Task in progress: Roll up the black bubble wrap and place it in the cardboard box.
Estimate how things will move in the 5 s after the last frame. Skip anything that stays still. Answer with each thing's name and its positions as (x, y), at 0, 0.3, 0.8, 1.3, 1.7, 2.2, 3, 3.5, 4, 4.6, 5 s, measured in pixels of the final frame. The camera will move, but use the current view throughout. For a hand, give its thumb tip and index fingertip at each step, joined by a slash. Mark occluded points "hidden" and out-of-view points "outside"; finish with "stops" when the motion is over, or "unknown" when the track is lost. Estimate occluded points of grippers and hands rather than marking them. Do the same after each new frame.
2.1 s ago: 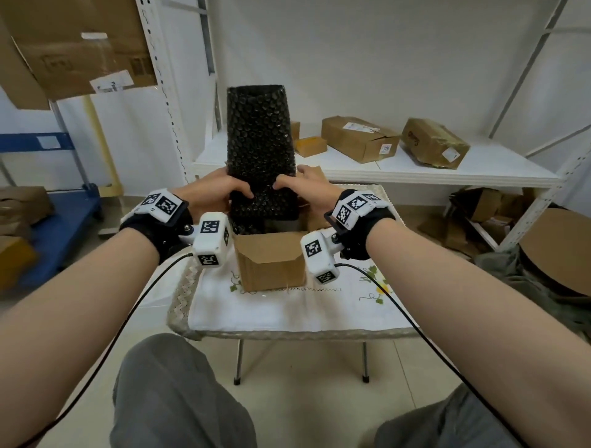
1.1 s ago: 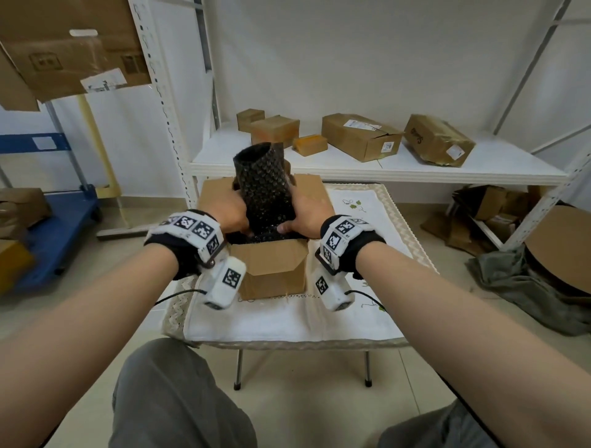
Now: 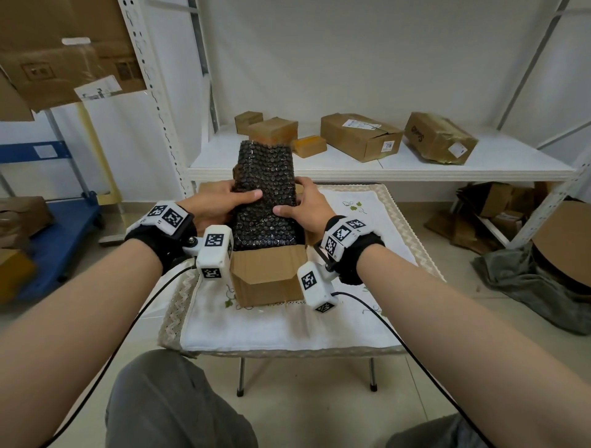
black bubble wrap: (266, 196) (263, 204) (261, 213) (261, 214) (260, 220) (264, 227) (263, 226) (263, 223) (260, 221) (265, 217) (269, 217)
left hand: (261, 193)/(260, 194) (260, 199)/(239, 188) (258, 211)/(263, 182) (249, 233)/(261, 193) (240, 243)/(259, 196) (248, 256)/(261, 201) (256, 257)/(263, 206) (242, 251)/(251, 229) (250, 249)/(251, 232) (253, 247)/(252, 235) (252, 252)/(246, 229)
right hand: (265, 212)/(286, 187) (270, 221)/(287, 162) (271, 229)/(276, 199) (272, 231)/(270, 186) (270, 236)/(271, 197) (288, 259)/(265, 201) (278, 248)/(273, 205) (281, 253)/(266, 201) (263, 239)/(266, 212) (268, 246)/(278, 244) (273, 199)/(266, 186)

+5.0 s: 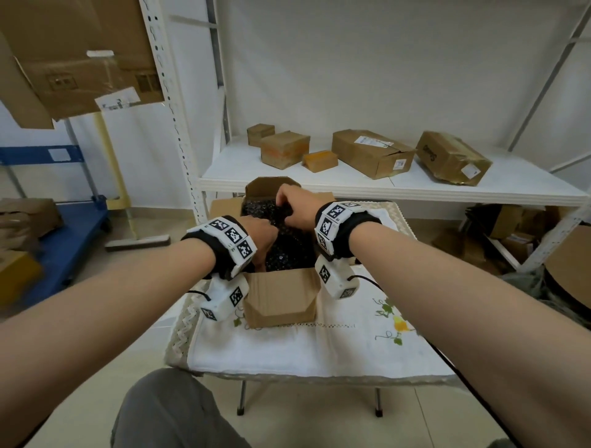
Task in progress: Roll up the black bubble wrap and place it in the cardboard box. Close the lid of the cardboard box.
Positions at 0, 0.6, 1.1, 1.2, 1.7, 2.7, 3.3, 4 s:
black bubble wrap: (284, 236) (271, 238) (271, 238) (271, 237) (267, 240) (273, 241) (268, 245) (267, 241)
left hand: (265, 271)/(260, 248) (263, 274)/(255, 253) (259, 269)/(261, 253) (262, 270)/(263, 252) (259, 276)/(256, 254) (261, 273)/(254, 256) (273, 272)/(268, 249) (276, 245)/(266, 243)
right hand: (288, 218)/(281, 204) (275, 216)/(284, 205) (261, 218)/(249, 207) (262, 218)/(255, 209) (271, 206)/(258, 202) (280, 203)/(270, 199) (280, 248)/(273, 216) (271, 176)/(273, 206)

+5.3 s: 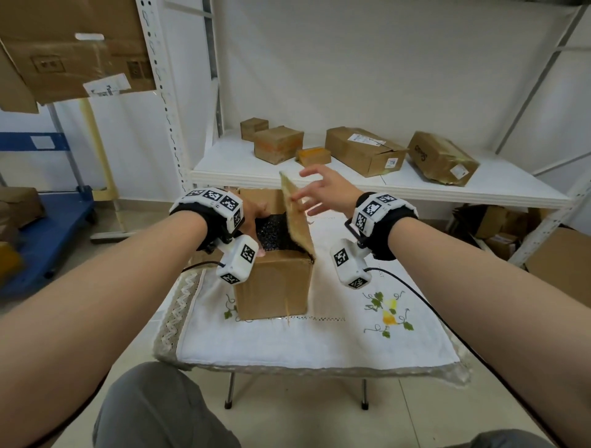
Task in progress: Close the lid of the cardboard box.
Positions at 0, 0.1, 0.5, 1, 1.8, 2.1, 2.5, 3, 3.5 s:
cardboard box with flaps: (273, 258) (273, 257) (272, 258) (273, 259) (274, 257) (280, 241) (326, 244) (323, 267) (321, 267)
left hand: (258, 253)/(265, 210) (260, 254)/(265, 211) (264, 255)/(258, 205) (251, 193)/(238, 184) (265, 220)/(249, 237) (271, 201)/(260, 217) (313, 202)/(309, 219) (318, 236)/(303, 248) (317, 230)/(287, 229)
right hand: (306, 194)/(303, 179) (290, 217)/(287, 197) (280, 238)/(275, 201) (282, 237)/(278, 204) (280, 228)/(312, 214) (287, 207)/(323, 192) (338, 207)/(368, 191) (328, 238)/(358, 224) (335, 233)/(360, 221)

